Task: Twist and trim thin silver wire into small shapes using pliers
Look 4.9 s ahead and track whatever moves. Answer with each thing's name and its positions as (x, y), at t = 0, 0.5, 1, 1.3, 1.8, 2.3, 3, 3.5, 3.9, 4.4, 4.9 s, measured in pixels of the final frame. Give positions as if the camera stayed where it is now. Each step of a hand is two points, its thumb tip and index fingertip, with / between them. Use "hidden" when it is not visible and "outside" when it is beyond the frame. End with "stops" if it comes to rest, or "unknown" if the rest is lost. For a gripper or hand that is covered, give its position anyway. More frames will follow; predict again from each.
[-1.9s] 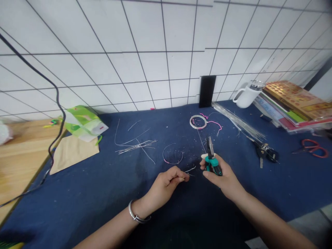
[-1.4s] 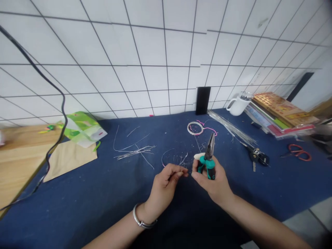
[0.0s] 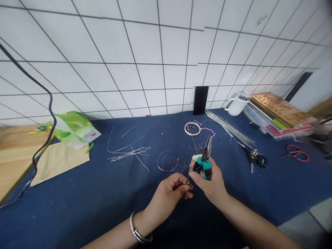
teal-handled needle-nose pliers: (204, 162) (201, 163) (201, 163) (200, 164) (200, 164) (201, 165) (202, 178) (196, 180) (196, 179) (196, 181) (199, 180)
small bunch of thin silver wire: (189, 176) (188, 179) (189, 176) (188, 174) (187, 173) (188, 176) (177, 166) (181, 174) (182, 175) stops
left hand: (189, 186)/(189, 186) (189, 189)/(189, 191) (188, 182)/(188, 187) (185, 179)/(186, 185) (184, 179)/(186, 185) (186, 181)/(187, 187) (174, 174)/(177, 176) (178, 180)/(178, 183) (180, 181)/(177, 184) (179, 183)/(178, 183) (180, 181)/(180, 187)
right hand: (193, 172)/(196, 162) (191, 175)/(192, 166) (191, 173)/(192, 166) (190, 173)/(193, 167) (191, 173)/(193, 168) (190, 174)/(193, 168) (203, 189)/(200, 171) (196, 197)/(193, 184) (196, 196)/(194, 186) (195, 197)/(193, 189) (197, 194)/(197, 188)

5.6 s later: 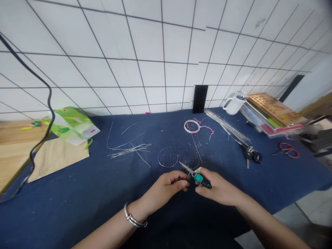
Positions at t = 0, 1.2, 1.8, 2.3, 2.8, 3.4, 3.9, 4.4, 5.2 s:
teal-handled needle-nose pliers: (198, 177) (196, 177) (194, 175) (194, 175) (196, 175) (193, 176) (194, 177) (194, 176) (193, 158)
small bunch of thin silver wire: (188, 176) (130, 163) (173, 158) (175, 164) (175, 164) (112, 172) (106, 161) (106, 160) (182, 169)
left hand: (187, 181)/(192, 181) (138, 171)/(140, 169) (171, 166)/(174, 167) (173, 171)/(171, 174) (172, 173)/(176, 172) (130, 178)/(136, 176) (118, 169)/(121, 167) (116, 165)/(117, 164) (181, 182)/(188, 192)
right hand: (199, 189)/(197, 183) (194, 190)/(190, 172) (192, 188)/(191, 174) (193, 190)/(190, 176) (194, 189)/(192, 177) (191, 188)/(187, 173) (193, 190)/(188, 173) (192, 187)/(188, 172) (183, 175)/(182, 163)

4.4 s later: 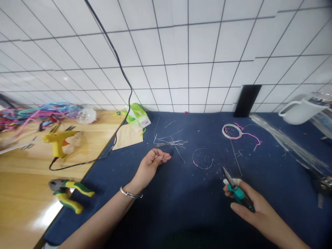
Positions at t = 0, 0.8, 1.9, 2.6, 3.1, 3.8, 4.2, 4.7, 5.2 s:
teal-handled needle-nose pliers: (236, 190) (253, 172) (251, 170) (261, 167) (259, 169) (251, 170) (245, 165) (239, 164) (252, 167)
small bunch of thin silver wire: (158, 149) (229, 179) (231, 179) (239, 167) (234, 176) (229, 181) (173, 143) (156, 151) (224, 170)
left hand: (164, 155)/(164, 155) (227, 193)/(235, 208) (228, 185)/(233, 200) (215, 165)/(234, 175) (223, 173)/(234, 182) (230, 188)/(234, 199) (178, 160)/(181, 160) (166, 160)/(168, 162) (228, 187)/(229, 192)
right hand: (233, 203)/(228, 184) (230, 187)/(230, 173) (231, 181)/(230, 174) (237, 172)/(241, 163) (236, 174)/(239, 165) (231, 177)/(232, 169) (230, 172)/(230, 160) (227, 174)/(226, 161) (231, 172)/(234, 164)

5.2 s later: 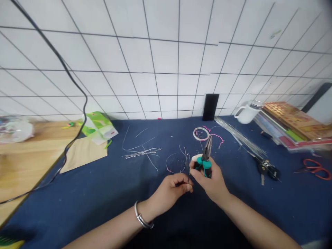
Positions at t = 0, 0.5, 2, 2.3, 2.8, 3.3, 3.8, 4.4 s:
teal-handled needle-nose pliers: (204, 163) (205, 163) (213, 178) (206, 182) (216, 177) stops
small bunch of thin silver wire: (188, 170) (192, 172) (113, 171) (116, 168) (170, 187) (174, 180) (180, 167) (176, 165)
left hand: (192, 185)/(193, 190) (194, 189)/(196, 194) (129, 177)/(132, 179) (131, 177)/(132, 179) (171, 197)/(173, 200) (176, 184)/(183, 189) (175, 173)/(179, 176) (170, 172)/(174, 171)
right hand: (193, 170)/(195, 162) (195, 170)/(195, 166) (211, 185)/(217, 168) (204, 185)/(202, 178) (169, 181)/(169, 180) (176, 179)/(176, 182) (217, 194)/(222, 174) (227, 191)/(221, 175)

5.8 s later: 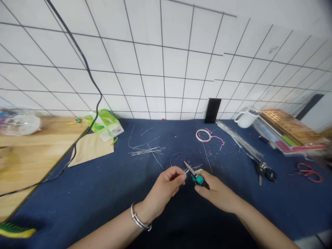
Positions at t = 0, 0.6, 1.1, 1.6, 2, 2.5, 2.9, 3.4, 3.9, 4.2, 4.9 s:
teal-handled needle-nose pliers: (198, 178) (197, 179) (196, 179) (195, 180) (195, 181) (196, 184) (195, 182) (195, 182) (197, 183) (195, 182) (194, 181)
small bunch of thin silver wire: (187, 172) (187, 174) (188, 175) stops
left hand: (186, 175)/(185, 179) (186, 177)/(186, 181) (186, 178)/(184, 183) (186, 179)/(183, 184) (185, 181)/(183, 185) (186, 182)/(183, 188) (187, 180)/(186, 187) (186, 180)/(187, 187) (187, 181)/(187, 188) (185, 179)/(190, 185) (186, 179)/(191, 183)
right hand: (198, 187)/(197, 185) (196, 188)/(195, 186) (196, 188)/(196, 186) (196, 189)/(195, 185) (194, 189)/(197, 187) (197, 190)/(196, 186) (198, 190)/(197, 186) (195, 192)/(197, 188) (198, 190)/(198, 187) (199, 193)/(195, 187) (200, 196)/(194, 184)

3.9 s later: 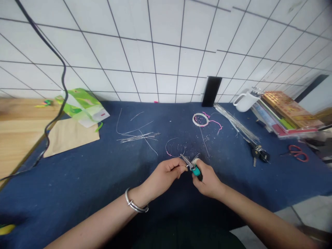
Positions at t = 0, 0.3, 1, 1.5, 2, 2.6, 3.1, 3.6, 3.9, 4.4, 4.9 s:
teal-handled needle-nose pliers: (195, 169) (193, 168) (193, 168) (193, 170) (194, 174) (195, 168) (210, 155) (215, 158) (216, 168) (215, 177) (219, 179)
small bunch of thin silver wire: (187, 165) (186, 165) (185, 164) (185, 166) (188, 170) (187, 167) (185, 161) (181, 155) (172, 146) stops
left hand: (184, 168)/(185, 175) (182, 166)/(187, 173) (183, 166)/(188, 171) (184, 166)/(189, 171) (188, 170)/(191, 175) (186, 167)/(193, 173) (183, 162)/(187, 164) (179, 157)/(181, 160) (171, 149)/(174, 152) stops
right hand: (195, 176)/(195, 173) (197, 179)/(193, 173) (198, 182)/(191, 171) (193, 180)/(194, 174) (196, 180)/(195, 174) (199, 186)/(190, 172) (218, 165)/(202, 157) (216, 166)/(206, 160) (217, 174)/(216, 164) (211, 180)/(211, 180) (222, 198)/(214, 170)

